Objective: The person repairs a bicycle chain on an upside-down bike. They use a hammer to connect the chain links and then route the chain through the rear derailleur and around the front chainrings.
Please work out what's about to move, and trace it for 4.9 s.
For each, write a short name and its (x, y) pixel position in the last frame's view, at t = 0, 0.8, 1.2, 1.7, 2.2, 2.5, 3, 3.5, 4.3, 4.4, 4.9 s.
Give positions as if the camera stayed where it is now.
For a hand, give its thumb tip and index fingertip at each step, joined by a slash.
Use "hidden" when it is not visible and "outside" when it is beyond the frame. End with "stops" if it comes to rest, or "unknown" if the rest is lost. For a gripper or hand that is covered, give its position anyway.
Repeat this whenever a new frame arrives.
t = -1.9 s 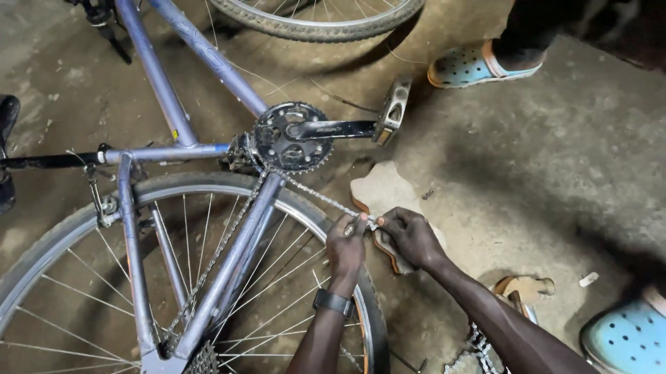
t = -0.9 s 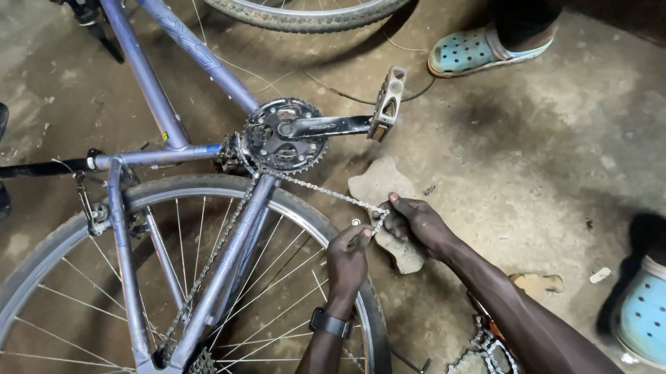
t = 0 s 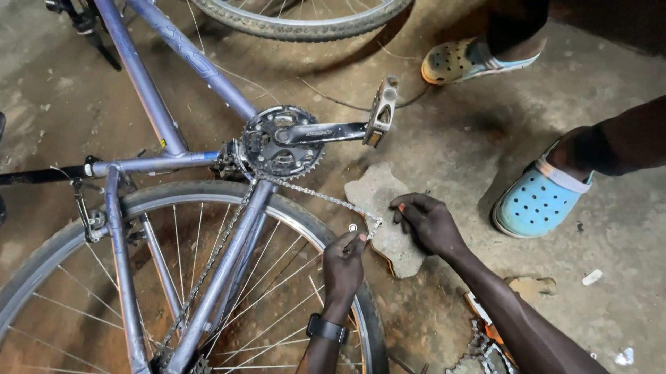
silver bicycle chain: (321, 195) (317, 193) (316, 193) (313, 192) (307, 201) (312, 200) (316, 199) (315, 200) (308, 206) stops
left hand: (360, 235)/(365, 232) (361, 239)/(368, 231) (359, 232)/(371, 230) (360, 232)/(372, 228) (351, 226)/(353, 225) (359, 230)/(364, 233) (359, 218)/(356, 221) (357, 212)/(356, 216) (350, 213)/(350, 223) (349, 213)/(350, 222) (354, 214)/(358, 221)
right hand: (402, 207)/(392, 205) (382, 225)/(381, 216) (378, 223)/(378, 213) (358, 218)/(356, 205) (362, 240)/(362, 240) (374, 240)/(366, 243) (372, 239)/(372, 238) (382, 242)/(380, 217) (375, 222)/(378, 212) (375, 226)/(378, 208) (382, 220)/(382, 212)

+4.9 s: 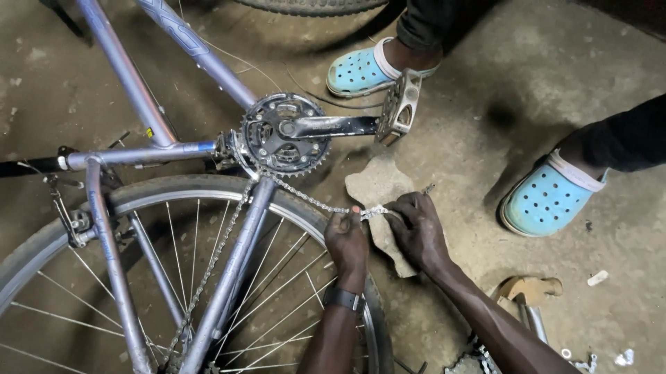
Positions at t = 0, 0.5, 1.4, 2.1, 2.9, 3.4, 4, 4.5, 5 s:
claw hammer with metal handle: (533, 315) (533, 315) (533, 315) (533, 315) (532, 296) (426, 228) (422, 232) (434, 233) (437, 228)
right hand: (385, 218)/(386, 209) (385, 218)/(386, 211) (384, 217)/(386, 209) (404, 227)/(409, 208) (518, 309)/(538, 284) (423, 237)/(423, 214) (419, 246)/(423, 220) (433, 244)/(434, 219) (437, 244)/(435, 221)

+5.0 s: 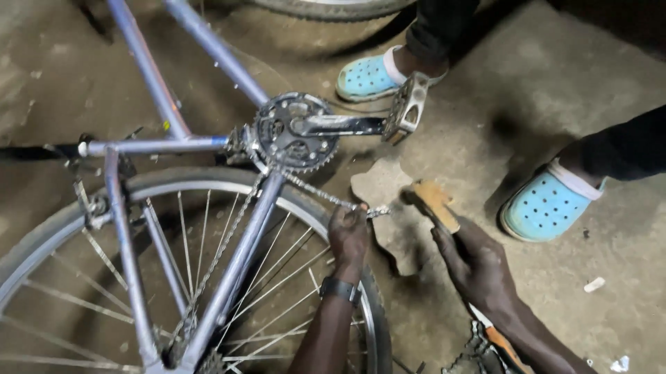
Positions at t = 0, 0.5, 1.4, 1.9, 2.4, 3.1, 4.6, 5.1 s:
silver bicycle chain: (317, 192) (318, 191) (316, 192) (315, 192) (316, 220) (296, 224) (322, 189) (319, 187)
claw hammer with metal handle: (442, 219) (457, 234) (443, 242) (476, 273) (482, 275) stops
left hand: (365, 207)/(359, 215) (364, 207)/(360, 215) (364, 210)/(358, 214) (355, 212)/(356, 211) (319, 230)/(314, 257) (305, 234)/(304, 257) (365, 208)/(365, 214) (362, 202)/(363, 209)
right hand: (439, 239)/(438, 217) (454, 249)/(453, 230) (446, 258)/(449, 235) (475, 275)/(480, 255) (359, 270)/(355, 252) (331, 279)/(331, 259) (391, 216)/(394, 214) (391, 215)/(391, 210)

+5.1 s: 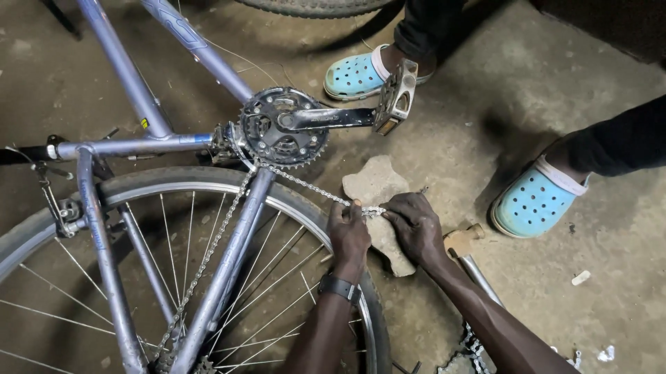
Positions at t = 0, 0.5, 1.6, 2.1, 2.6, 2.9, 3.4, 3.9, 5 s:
claw hammer with metal handle: (472, 269) (472, 269) (472, 269) (473, 248) (413, 225) (432, 219) (437, 231) (466, 252) (463, 250)
left hand: (353, 201)/(355, 208) (353, 201)/(354, 208) (357, 206)/(353, 207) (355, 204)/(356, 211) (354, 205)/(334, 204) (355, 206)/(353, 205) (357, 205)/(338, 199) (353, 205)/(348, 199) (350, 197)/(350, 208)
right hand: (383, 213)/(383, 208) (383, 213)/(383, 208) (470, 254)/(475, 240) (466, 264)/(476, 236) (418, 242)/(412, 214) (434, 241)/(430, 221) (438, 247)/(440, 220) (451, 241)/(450, 224) (384, 220)/(382, 221)

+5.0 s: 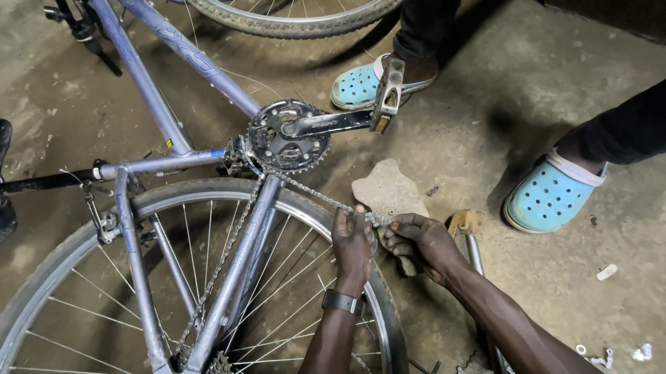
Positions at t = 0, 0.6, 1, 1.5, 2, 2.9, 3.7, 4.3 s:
claw hammer with metal handle: (472, 250) (472, 250) (472, 250) (472, 251) (470, 253) (441, 243) (490, 253) (490, 277)
right hand: (392, 225)/(391, 225) (392, 222)/(389, 222) (421, 218)/(423, 211) (458, 260)/(479, 244) (462, 268)/(470, 241) (438, 263)/(443, 231) (485, 272)/(495, 244) (397, 224)/(397, 220)

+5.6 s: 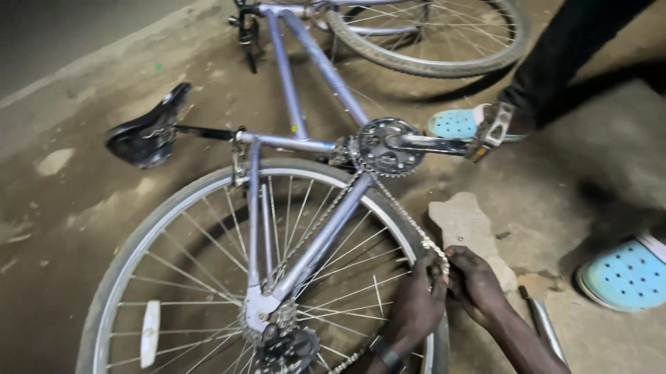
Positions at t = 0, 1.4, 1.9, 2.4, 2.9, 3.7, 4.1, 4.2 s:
silver bicycle chain: (406, 216) (404, 219) (402, 229) (391, 201) (397, 180) (396, 182) (385, 183) (380, 182)
left hand: (443, 283)/(434, 254) outside (246, 276)/(251, 260) (337, 224)/(334, 207) (358, 201)/(354, 178) (414, 192)/(412, 195) (401, 191)/(400, 194) (396, 191)/(394, 195)
right hand: (453, 256)/(447, 254) (468, 255)/(462, 251) (433, 285)/(419, 277) (417, 215)/(425, 230) (433, 189)/(426, 198) (424, 223)/(419, 224) (425, 218)/(420, 219) (421, 214)/(419, 219)

